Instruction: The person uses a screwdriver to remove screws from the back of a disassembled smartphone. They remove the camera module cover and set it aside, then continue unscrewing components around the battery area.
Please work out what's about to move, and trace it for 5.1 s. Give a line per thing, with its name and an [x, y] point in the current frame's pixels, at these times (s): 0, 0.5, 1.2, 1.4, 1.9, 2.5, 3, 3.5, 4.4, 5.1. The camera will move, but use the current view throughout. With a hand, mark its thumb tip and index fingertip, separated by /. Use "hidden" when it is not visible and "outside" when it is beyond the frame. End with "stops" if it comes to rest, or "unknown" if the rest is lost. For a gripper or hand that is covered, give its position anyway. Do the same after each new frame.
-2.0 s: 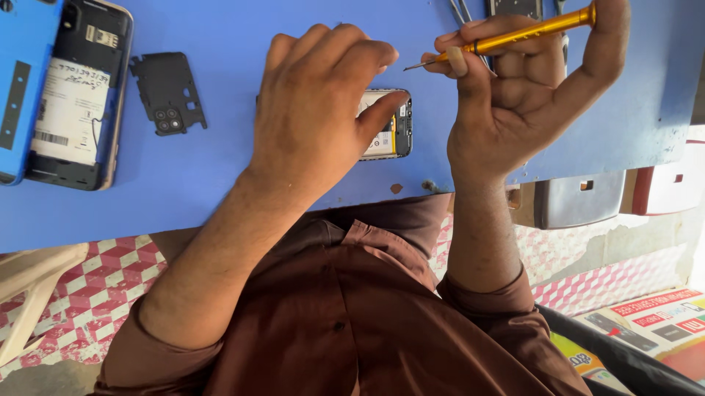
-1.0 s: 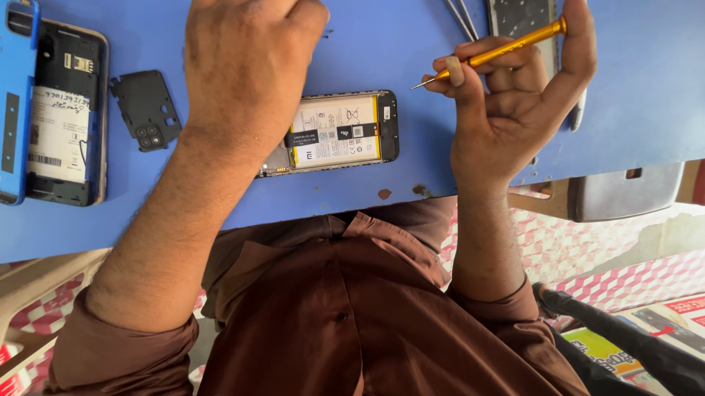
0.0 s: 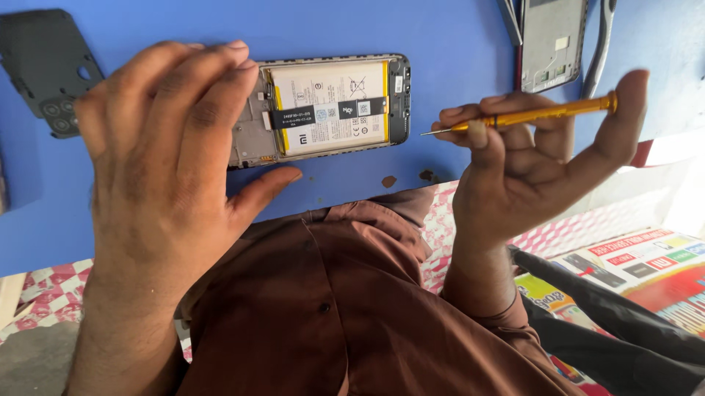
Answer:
gold precision screwdriver: [529, 116] [540, 123] [533, 98] [531, 92] [507, 87] [510, 78] [537, 63] [507, 87] [492, 90] [481, 86]
left hand: [302, 177]/[245, 73] [283, 186]/[240, 98] [286, 173]/[240, 95] [292, 173]/[241, 90] [51, 130]/[66, 82] outside [163, 157]/[135, 143] [302, 189]/[254, 83] [306, 185]/[263, 79] [307, 184]/[264, 78]
right hand: [483, 117]/[635, 96] [496, 113]/[659, 125] [492, 94]/[649, 77] [494, 95]/[636, 72] [513, 81]/[517, 81] [493, 85]/[578, 59] [489, 64]/[654, 30] [471, 82]/[631, 69] [459, 90]/[593, 81] [441, 92]/[574, 64]

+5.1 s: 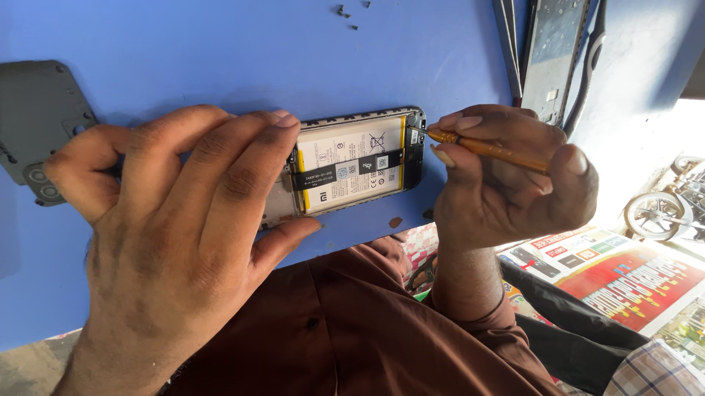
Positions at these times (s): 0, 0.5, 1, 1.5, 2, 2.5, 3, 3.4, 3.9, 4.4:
gold precision screwdriver: [493, 152] [495, 161] [492, 151] [487, 150] [492, 137] [481, 132] [488, 129] [480, 120] [480, 129] [493, 125]
left hand: [310, 225]/[280, 130] [307, 223]/[278, 131] [307, 227]/[277, 130] [306, 224]/[273, 129] [307, 224]/[276, 130] [309, 221]/[275, 125] [309, 221]/[276, 122] stops
right hand: [448, 146]/[587, 155] [466, 148]/[570, 163] [452, 141]/[574, 153] [456, 139]/[564, 141] [438, 140]/[568, 125] [437, 143]/[562, 100] [425, 139]/[553, 98] [447, 131]/[544, 94] [438, 138]/[538, 106] [439, 151]/[577, 112]

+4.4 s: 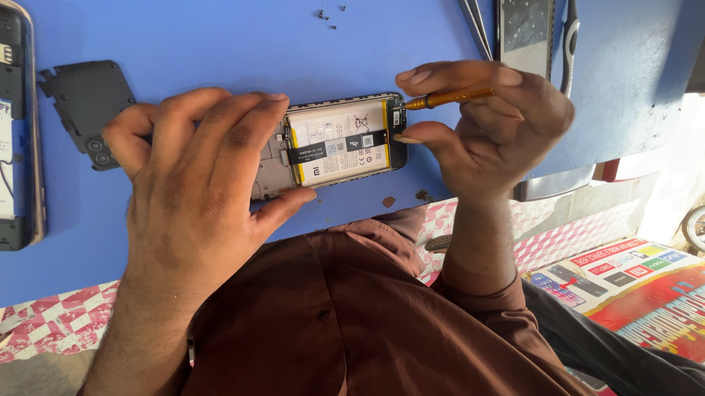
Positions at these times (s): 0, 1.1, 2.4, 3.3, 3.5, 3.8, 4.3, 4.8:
gold precision screwdriver: [452, 97] [458, 100] [453, 104] [450, 99] [447, 105] [456, 102] [500, 88] [468, 98]
left hand: [312, 205]/[275, 108] [312, 203]/[275, 112] [315, 198]/[276, 107] [312, 199]/[274, 109] [312, 201]/[274, 109] [311, 200]/[273, 111] [329, 178]/[312, 111] [336, 173]/[318, 112]
right hand: [415, 129]/[507, 71] [438, 106]/[513, 62] [424, 111]/[490, 67] [406, 117]/[479, 56] [405, 125]/[470, 62] [433, 108]/[496, 58] [476, 89]/[588, 49] [442, 102]/[539, 64]

